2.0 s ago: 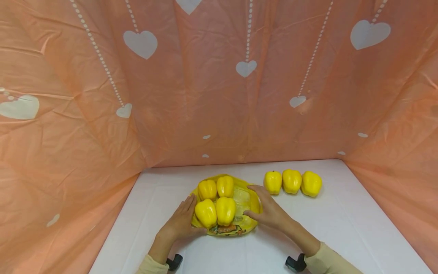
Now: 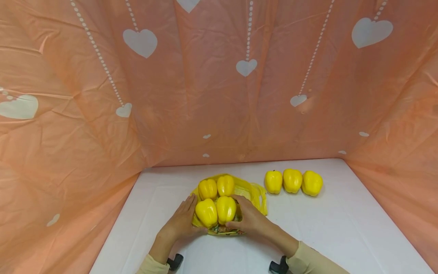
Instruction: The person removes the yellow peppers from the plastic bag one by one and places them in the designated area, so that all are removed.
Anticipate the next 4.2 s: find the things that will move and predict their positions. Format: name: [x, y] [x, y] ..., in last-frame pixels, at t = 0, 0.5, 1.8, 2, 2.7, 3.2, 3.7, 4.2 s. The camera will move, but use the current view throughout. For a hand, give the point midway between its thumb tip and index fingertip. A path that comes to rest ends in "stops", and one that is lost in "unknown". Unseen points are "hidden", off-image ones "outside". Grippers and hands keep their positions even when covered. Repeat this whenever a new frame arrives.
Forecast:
yellow bell pepper: [226, 209] [228, 208] [247, 200] [252, 199] [272, 200] [279, 203] stops
right hand: [225, 210] [227, 208] [247, 200] [252, 199] [272, 200] [278, 202] stops

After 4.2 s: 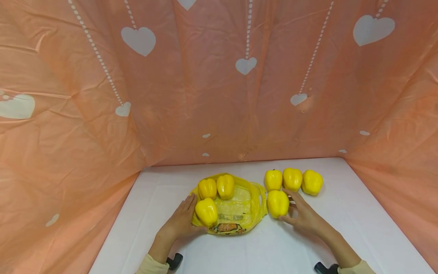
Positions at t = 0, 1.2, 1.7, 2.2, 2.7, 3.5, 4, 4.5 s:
right hand: [278, 203] [277, 197] [262, 192] [247, 187] [235, 187] [226, 185] stops

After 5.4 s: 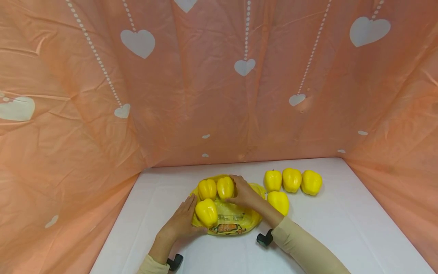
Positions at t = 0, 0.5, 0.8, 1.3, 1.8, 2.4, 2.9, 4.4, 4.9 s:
yellow bell pepper: [225, 188] [227, 188] [228, 187] [233, 185] [241, 183] [254, 182] [266, 182] [299, 189] [301, 196]
right hand: [224, 188] [226, 189] [227, 188] [233, 185] [240, 183] [253, 183] [265, 183] [298, 189] [301, 197]

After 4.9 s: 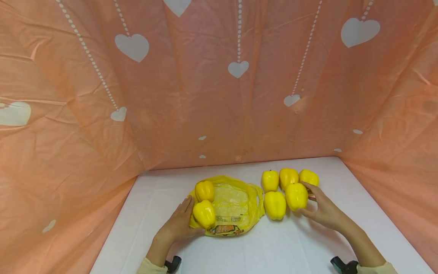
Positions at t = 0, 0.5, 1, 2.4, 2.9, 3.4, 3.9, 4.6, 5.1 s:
right hand: [298, 197] [297, 201] [296, 202] [297, 199] [286, 194] [271, 195] [254, 198] [233, 204] [220, 208]

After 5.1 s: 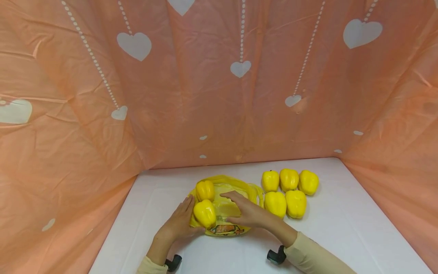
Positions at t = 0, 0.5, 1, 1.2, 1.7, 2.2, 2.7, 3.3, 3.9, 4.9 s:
yellow bell pepper: [205, 214] [205, 214] [205, 214] [205, 214] [204, 213] [205, 213] [210, 213] [214, 211] [220, 206] [234, 200]
right hand: [220, 208] [213, 209] [208, 212] [207, 212] [206, 212] [207, 213] [211, 212] [214, 211] [221, 206] [235, 200]

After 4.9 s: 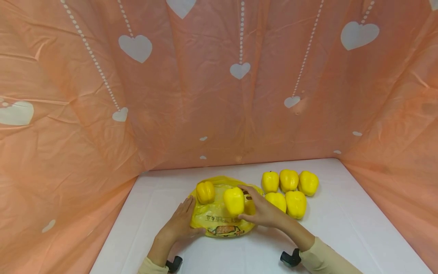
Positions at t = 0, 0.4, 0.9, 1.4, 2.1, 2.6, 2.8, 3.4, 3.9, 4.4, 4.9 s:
yellow bell pepper: [234, 201] [240, 199] [253, 194] [265, 191] [279, 187] [286, 185] [289, 185] [303, 186] [312, 188] [320, 195] [319, 201]
right hand: [235, 201] [243, 200] [255, 195] [267, 192] [280, 189] [287, 188] [291, 187] [303, 187] [313, 190] [321, 196] [321, 202]

